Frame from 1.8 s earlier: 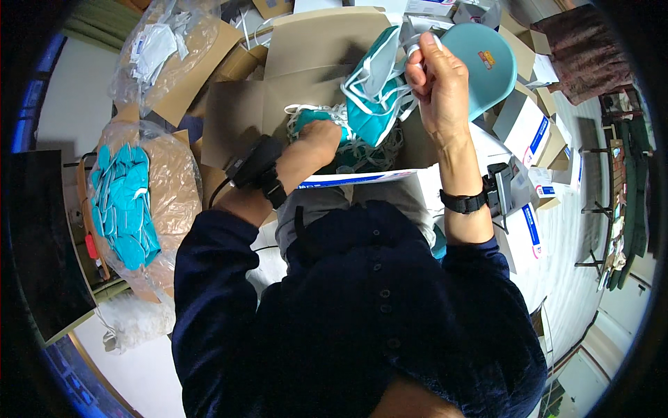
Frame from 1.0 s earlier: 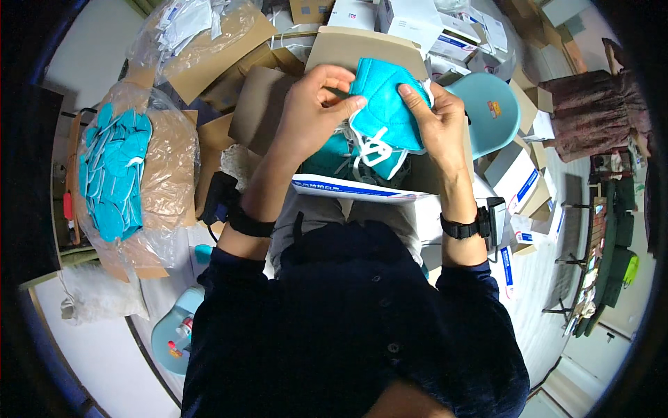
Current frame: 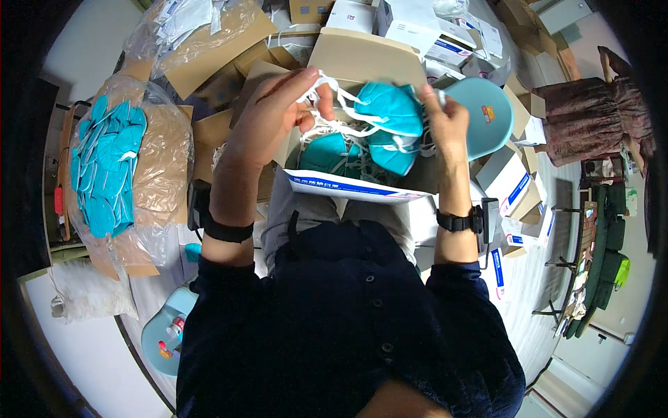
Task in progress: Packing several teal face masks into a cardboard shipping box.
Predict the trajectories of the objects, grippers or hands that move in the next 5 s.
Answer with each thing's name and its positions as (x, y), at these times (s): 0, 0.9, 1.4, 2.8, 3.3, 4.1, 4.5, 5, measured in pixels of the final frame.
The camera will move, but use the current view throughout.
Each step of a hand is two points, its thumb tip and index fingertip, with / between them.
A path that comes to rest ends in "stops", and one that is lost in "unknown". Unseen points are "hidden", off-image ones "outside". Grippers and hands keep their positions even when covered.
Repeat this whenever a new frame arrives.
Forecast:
bunch of teal face masks: (395, 153) (383, 165) (411, 138) (399, 126) (389, 143) (384, 135) (395, 135) (372, 150)
teal face mask: (389, 109) (366, 165) (386, 155) hidden hidden hidden hidden hidden
teal face mask: (329, 154) hidden hidden (343, 139) (385, 85) (390, 73) (378, 87) (362, 153)
left hand: (307, 70)/(326, 97) (380, 123)/(365, 144) (342, 131)/(324, 151) (325, 132)/(332, 126) (353, 83)/(342, 64) (371, 105)/(374, 109) (297, 69)/(316, 89) (375, 130)/(372, 142)
right hand: (426, 90)/(423, 95) (379, 113)/(379, 134) (434, 122)/(432, 124) (427, 94)/(419, 104) (407, 101)/(404, 103) (420, 88)/(412, 95) (435, 101)/(428, 110) (372, 104)/(357, 100)

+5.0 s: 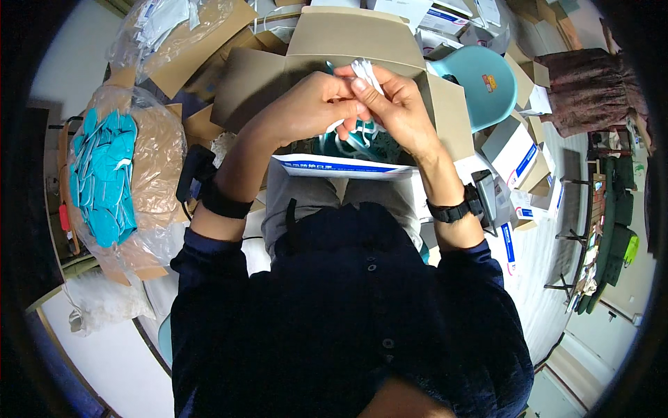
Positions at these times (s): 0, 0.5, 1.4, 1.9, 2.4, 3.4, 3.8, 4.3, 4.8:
bunch of teal face masks: (362, 131) (373, 131) (397, 85) (396, 97) (405, 103) (405, 91) (369, 130) (381, 114) (372, 120)
teal face mask: (350, 136) (347, 141) (369, 119) (376, 119) hidden hidden hidden hidden hidden
teal face mask: hidden hidden hidden (338, 142) (340, 151) (332, 80) (348, 64) (389, 48) (404, 65)
left hand: (364, 108)/(363, 122) (366, 102)/(357, 118) (289, 126)/(271, 153) (326, 74)/(328, 80) (345, 126)/(343, 116) (305, 55)/(302, 53) (313, 34)/(315, 30) (356, 88)/(348, 77) (221, 49)/(235, 61)
right hand: (357, 81)/(340, 78) (372, 93)/(376, 104) (420, 67)/(426, 76) (433, 65)/(427, 76) (471, 69)/(463, 69) (457, 50)/(448, 60) (387, 69)/(390, 69) (400, 47)/(390, 54) (406, 63)/(401, 74)

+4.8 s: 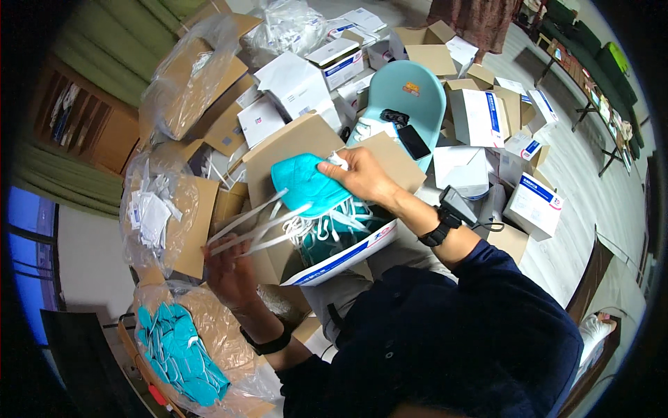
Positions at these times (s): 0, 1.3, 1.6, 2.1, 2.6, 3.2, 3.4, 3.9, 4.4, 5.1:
bunch of teal face masks: (336, 222) (336, 226) (330, 194) (331, 188) (338, 208) (342, 211) (342, 211) (334, 205) (344, 239) (347, 231)
teal face mask: (310, 185) hidden (323, 175) (308, 224) hidden hidden hidden hidden hidden hidden
teal face mask: hidden hidden hidden hidden hidden hidden (339, 269) (282, 232) (308, 195) (309, 204)
left hand: (207, 248)/(220, 252) (307, 213)/(314, 228) (308, 228)/(309, 250) (284, 243)/(290, 262) (314, 225)/(301, 222) (328, 247)/(329, 242) (322, 251)/(323, 247) (254, 238)/(248, 237) (290, 226)/(286, 225) (222, 265)/(235, 261)
right hand: (323, 164)/(331, 170) (310, 198)/(324, 197) (326, 173)/(335, 167) (330, 160)/(336, 163) (346, 176)/(359, 184) (369, 160)/(366, 168) (370, 156)/(368, 166) (336, 167)/(335, 173) (311, 183)/(314, 185) (322, 179)/(328, 180)

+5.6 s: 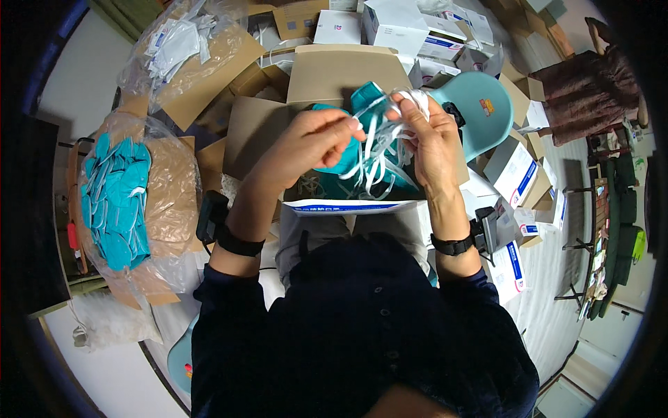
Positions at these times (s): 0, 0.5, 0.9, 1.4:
bunch of teal face masks: (378, 141) (363, 179) (376, 136) (399, 124)
teal face mask: (336, 141) (346, 186) (375, 177) (371, 121)
left hand: (353, 122)/(359, 143) (364, 145)/(359, 161) (387, 135)/(377, 160) (353, 137)/(349, 160)
right hand: (406, 102)/(396, 97) (364, 163)/(364, 162) (422, 109)/(410, 114) (461, 92)/(454, 93)

